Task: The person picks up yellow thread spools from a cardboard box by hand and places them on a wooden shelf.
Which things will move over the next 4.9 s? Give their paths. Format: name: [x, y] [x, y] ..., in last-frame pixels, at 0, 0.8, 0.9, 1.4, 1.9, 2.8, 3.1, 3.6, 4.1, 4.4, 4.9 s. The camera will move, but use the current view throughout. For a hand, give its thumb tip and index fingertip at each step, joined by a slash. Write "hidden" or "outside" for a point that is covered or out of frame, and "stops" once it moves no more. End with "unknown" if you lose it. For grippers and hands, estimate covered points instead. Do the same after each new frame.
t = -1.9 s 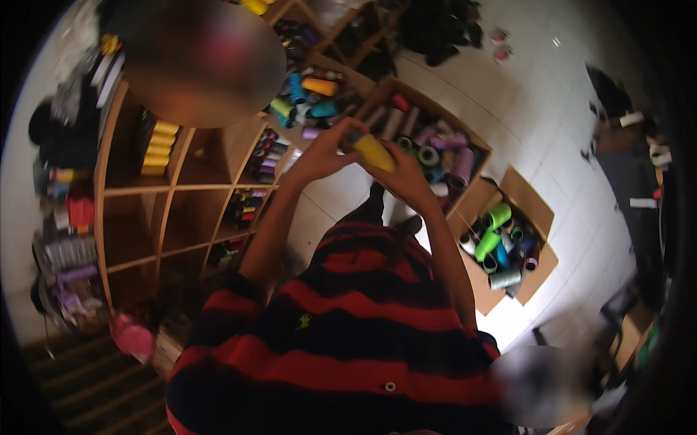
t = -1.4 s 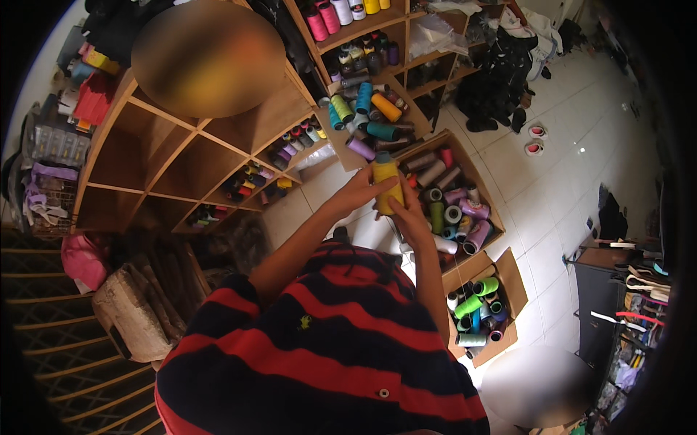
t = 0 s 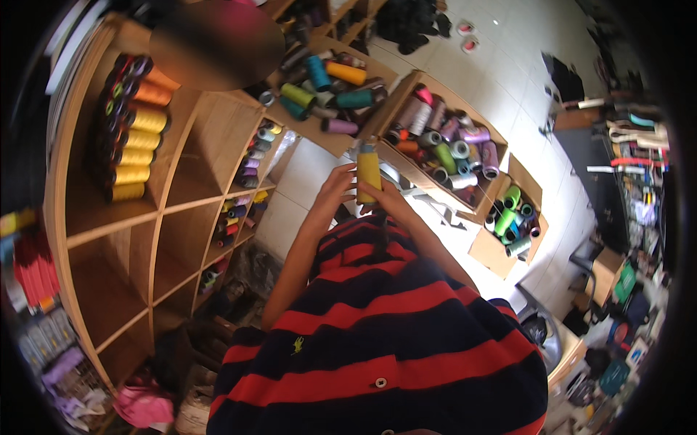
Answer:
dull yellow thread spool with blue core: [368, 174] [448, 179] [451, 180] [468, 183] [460, 178] [427, 126] [429, 137] [413, 150] [413, 162] [433, 154] [438, 164]
left hand: [348, 175]/[354, 167] [462, 184]/[456, 165] [465, 187]/[460, 167] [462, 167]/[451, 167] [416, 129]/[418, 121] [408, 141]/[412, 134] [412, 150]/[417, 145] [413, 125]/[418, 127] [400, 123]/[410, 127] [399, 145]/[411, 150] [419, 149]/[428, 145]
right hand: [362, 183]/[360, 182] [438, 195]/[445, 163] [442, 195]/[450, 163] [459, 186]/[464, 174] [456, 169]/[458, 168] [426, 137]/[425, 116] [425, 145]/[429, 129] [411, 160]/[415, 145] [407, 169]/[417, 158] [427, 159]/[438, 147] [438, 175]/[439, 153]

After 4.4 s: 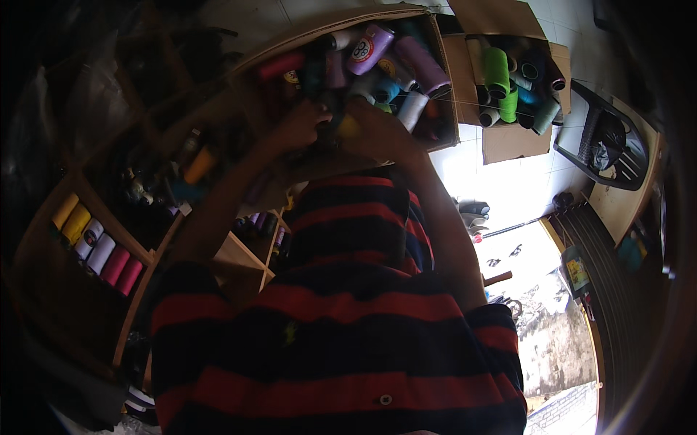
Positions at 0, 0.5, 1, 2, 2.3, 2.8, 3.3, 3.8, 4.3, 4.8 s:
dull yellow thread spool with blue core: [347, 126] [367, 119] [358, 89] [364, 85] [362, 88] [377, 89] [380, 92] [394, 111] [376, 109] [374, 115]
golden orange thread spool: hidden hidden hidden hidden hidden hidden hidden hidden [328, 116] [312, 115]
left hand: [314, 131]/[331, 118] [336, 103]/[341, 88] [323, 111]/[335, 86] [355, 94]/[351, 85] [359, 81]/[354, 79] [369, 99]/[361, 89] [367, 96]/[357, 88] [363, 104]/[356, 97] [345, 129]/[326, 121] [308, 119]/[298, 123]
right hand: [345, 147]/[345, 106] [378, 132]/[355, 104] [373, 99]/[337, 80] [380, 90]/[343, 79] [377, 95]/[342, 81] [391, 98]/[358, 81] [393, 107]/[363, 83] [398, 128]/[376, 98] [382, 122]/[355, 95] [383, 132]/[360, 103]

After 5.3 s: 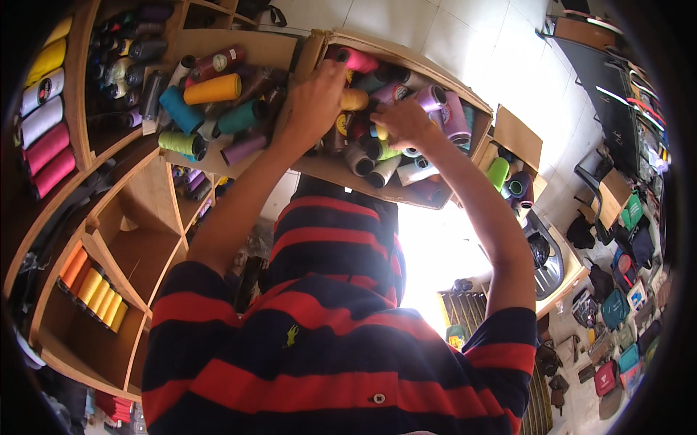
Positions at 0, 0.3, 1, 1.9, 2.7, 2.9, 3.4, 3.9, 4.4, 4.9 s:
dull yellow thread spool with blue core: [383, 130] [412, 123] [421, 133] [471, 187] [443, 215] [438, 214] [432, 220] [423, 199] [417, 179] [397, 199]
bright yellow thread spool: hidden hidden hidden hidden hidden hidden [382, 99] [337, 100] [255, 204] [171, 286]
left hand: [342, 91]/[340, 77] [365, 118]/[365, 111] [378, 133]/[379, 129] [370, 121]/[371, 116] [363, 116]/[370, 109] [361, 115]/[370, 103] [367, 125]/[371, 114] [316, 101]/[292, 97] [226, 219]/[219, 224] [157, 309]/[158, 310]
right hand: [394, 143]/[376, 120] [422, 135]/[404, 110] [421, 145]/[411, 109] [462, 176]/[459, 150] [454, 206]/[434, 181] [450, 204]/[430, 189] [445, 206]/[428, 196] [429, 176]/[428, 158] [408, 155]/[413, 132] [405, 151]/[377, 151]

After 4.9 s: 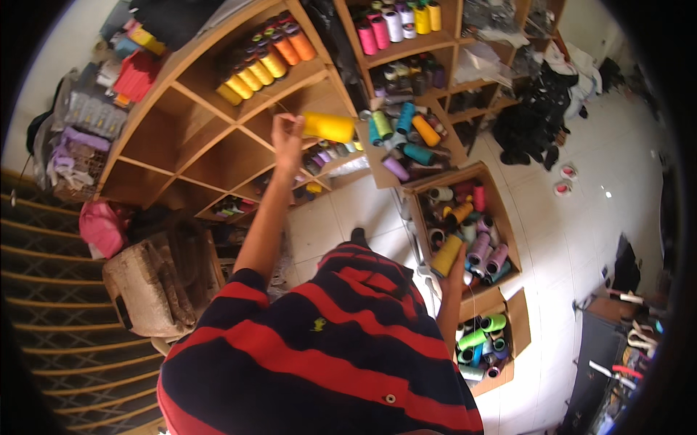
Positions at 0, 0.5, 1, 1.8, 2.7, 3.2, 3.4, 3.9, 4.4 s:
dull yellow thread spool with blue core: [446, 254] [349, 153] [258, 93] [279, 59] [286, 60] stops
bright yellow thread spool: [327, 127] [297, 155] [256, 106] [275, 184] [285, 192] [297, 190] [304, 188] [385, 206] [434, 241]
left hand: [302, 117]/[295, 119] [286, 146]/[280, 145] [248, 90]/[243, 87] [272, 182]/[268, 174] [283, 189]/[281, 184] [293, 188]/[291, 183] [297, 183]/[295, 181] [376, 189]/[377, 184] [427, 220]/[428, 211]
right hand: [465, 243]/[449, 235] [363, 148]/[361, 132] [269, 84]/[270, 82] [287, 57]/[296, 43] [295, 78]/[306, 59] [307, 85]/[313, 71] [313, 130]/[317, 121] [373, 221]/[391, 207] [421, 252]/[440, 242]

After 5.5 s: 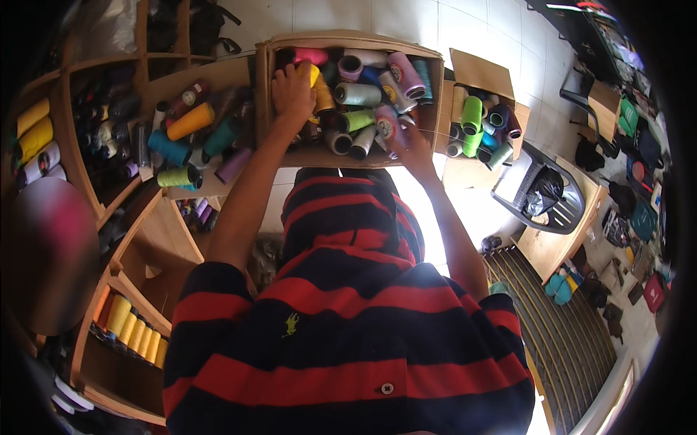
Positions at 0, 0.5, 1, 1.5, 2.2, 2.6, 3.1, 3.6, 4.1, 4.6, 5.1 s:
bright yellow thread spool: [309, 76] [295, 83] stops
lilac thread spool with round label: [390, 128] [369, 127] [345, 127] [319, 127] [319, 127] [319, 127] [319, 127] [319, 127] hidden hidden hidden
pinkish lilac thread spool: [406, 75] [406, 75] [382, 79] [312, 66] [325, 68] stops
turquoise blue thread spool: [390, 120] [390, 120] [390, 120] [390, 120] [390, 120] [390, 120] [390, 120] [386, 136] stops
left hand: [311, 91]/[307, 62] [343, 116]/[347, 106] [344, 105]/[333, 95] [311, 78]/[292, 56] [393, 78]/[393, 69] [352, 110]/[360, 98] [364, 106]/[373, 96] [353, 109]/[363, 103] [355, 119]/[359, 116] [353, 132]/[350, 132] [347, 141]/[355, 131]
right hand: [387, 139]/[401, 120] [335, 151]/[332, 133] [374, 95]/[393, 90] [386, 85]/[402, 65] [361, 107]/[376, 90] [377, 119]/[377, 104] [386, 113]/[390, 103] [394, 145]/[400, 135] [370, 126]/[363, 118] [376, 136]/[373, 134] [359, 120]/[357, 112]

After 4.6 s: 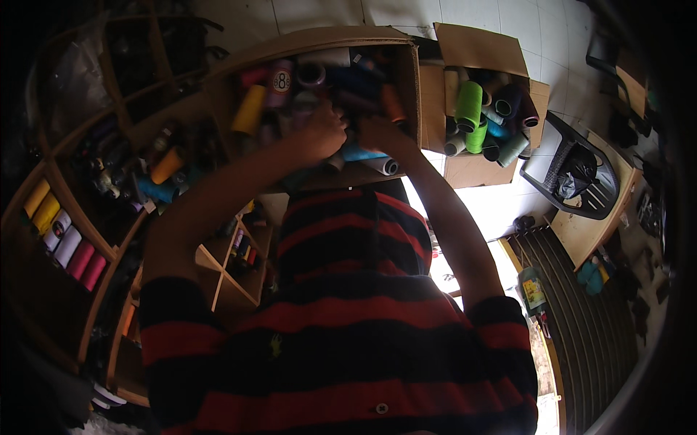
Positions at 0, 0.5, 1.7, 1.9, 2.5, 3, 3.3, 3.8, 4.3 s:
tan thread spool: hidden hidden hidden hidden [359, 75] [328, 61] stops
turquoise blue thread spool: [363, 152] [363, 152] [363, 152] [363, 152] [365, 141] [366, 166] stops
left hand: [331, 142]/[331, 140] [329, 151]/[339, 136] [331, 151]/[342, 135] [334, 140]/[344, 124] [362, 88]/[340, 61] [328, 75]/[291, 55] [320, 83]/[289, 59] [254, 123]/[247, 110] [268, 151]/[262, 136]
right hand: [362, 140]/[361, 136] [346, 122]/[344, 111] [368, 137]/[361, 123] [366, 136]/[362, 125] [386, 142]/[379, 131] [362, 117]/[349, 102] [359, 118]/[350, 101] [367, 114]/[366, 110] [382, 114]/[371, 109]

